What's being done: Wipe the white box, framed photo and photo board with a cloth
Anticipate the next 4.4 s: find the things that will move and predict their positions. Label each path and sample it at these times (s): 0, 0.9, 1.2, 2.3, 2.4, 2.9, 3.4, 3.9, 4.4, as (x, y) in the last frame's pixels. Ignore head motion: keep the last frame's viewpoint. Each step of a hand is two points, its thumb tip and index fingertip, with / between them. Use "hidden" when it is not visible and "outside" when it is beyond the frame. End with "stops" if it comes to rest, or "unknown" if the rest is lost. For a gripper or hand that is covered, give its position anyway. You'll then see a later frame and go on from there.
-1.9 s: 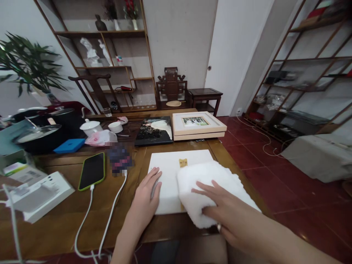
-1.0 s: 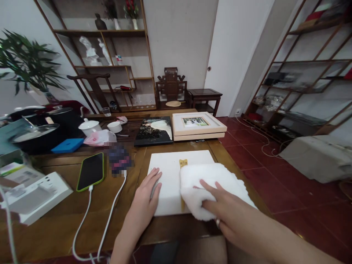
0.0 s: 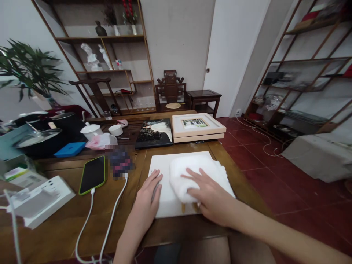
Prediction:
white fluffy cloth: (197, 176) (192, 179) (185, 162) (188, 197) (187, 181) (181, 191) (165, 156) (204, 155) (211, 168)
left hand: (161, 185)/(164, 176) (161, 184)/(164, 176) (161, 184)/(164, 176) (158, 184)/(159, 173) (158, 183)/(160, 172) (147, 186)/(149, 165) (161, 185)/(163, 176) stops
right hand: (201, 202)/(184, 196) (190, 209)/(183, 207) (181, 183)/(170, 178) (180, 232)/(177, 226) (184, 208)/(176, 202) (173, 230)/(167, 225) (162, 170)/(157, 171) (209, 167)/(199, 166) (220, 186)/(209, 185)

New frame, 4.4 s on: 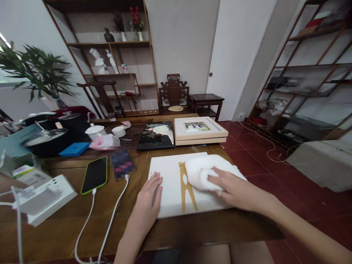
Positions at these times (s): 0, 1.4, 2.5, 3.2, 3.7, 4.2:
white fluffy cloth: (212, 172) (221, 192) (196, 165) (198, 181) (195, 185) (191, 164)
right hand: (221, 190)/(209, 189) (231, 214)/(218, 215) (200, 185)/(185, 180) (205, 208)/(187, 203) (194, 214)/(178, 208) (188, 181)/(177, 176)

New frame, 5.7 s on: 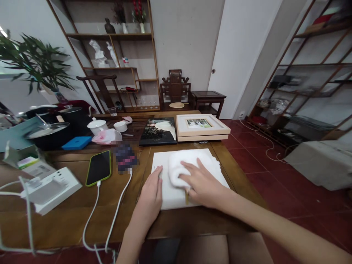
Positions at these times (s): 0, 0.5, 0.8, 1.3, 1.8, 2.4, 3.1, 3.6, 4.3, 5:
white fluffy cloth: (194, 168) (185, 197) (193, 168) (183, 151) (225, 186) (206, 152) (210, 163) (202, 187) (193, 156) (193, 159)
left hand: (161, 179)/(163, 168) (145, 173)/(146, 160) (163, 180)/(165, 171) stops
right hand: (189, 188)/(177, 181) (172, 239)/(166, 227) (182, 184)/(176, 178) (170, 158)/(172, 159) (232, 211)/(211, 206) (204, 158)/(197, 159) (206, 172)/(198, 172) (200, 220)/(186, 212) (185, 169)/(177, 167) (184, 172)/(177, 168)

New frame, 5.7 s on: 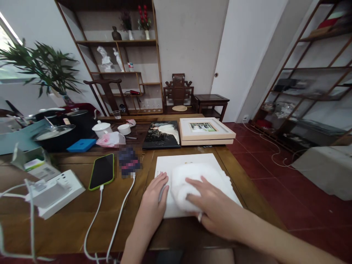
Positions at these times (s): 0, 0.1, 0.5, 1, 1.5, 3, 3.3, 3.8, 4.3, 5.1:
white fluffy cloth: (200, 186) (196, 166) (193, 175) (196, 169) (189, 204) (231, 195) (217, 167) (234, 201) (210, 159) (201, 161)
left hand: (167, 186)/(171, 179) (167, 186)/(171, 178) (165, 185)/(171, 177) (166, 184)/(170, 176) (154, 179)/(157, 168) (166, 186)/(170, 178) stops
right hand: (195, 212)/(183, 203) (188, 184)/(180, 179) (183, 199)/(175, 190) (185, 181)/(181, 180) (183, 247)/(176, 239) (233, 219)/(223, 216) (212, 175)/(208, 175) (247, 234)/(231, 231) (200, 164)/(196, 166) (191, 170)/(186, 169)

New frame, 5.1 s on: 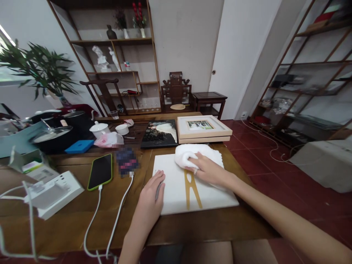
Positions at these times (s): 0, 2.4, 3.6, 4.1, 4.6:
white fluffy cloth: (197, 158) (192, 188) (191, 157) (190, 196) (211, 156)
left hand: (163, 184)/(167, 177) (161, 188)/(166, 174) (162, 186)/(167, 169) (159, 184)/(158, 166) (168, 188)/(169, 175)
right hand: (187, 167)/(183, 167) (187, 199)/(178, 197) (181, 166)/(177, 166) (190, 226)/(180, 222) (207, 167)/(205, 170)

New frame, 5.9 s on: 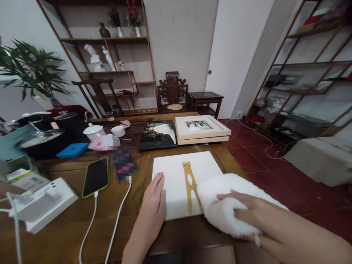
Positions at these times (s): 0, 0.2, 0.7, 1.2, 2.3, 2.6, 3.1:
white fluffy cloth: (235, 203) (217, 171) (172, 159) (213, 160) (227, 189) (225, 182) (222, 182)
right hand: (251, 231)/(230, 228) (212, 179)/(214, 185) (154, 163)/(160, 164) (210, 171)/(212, 176) (229, 210)/(222, 208) (220, 192)/(219, 193) (218, 198)/(220, 203)

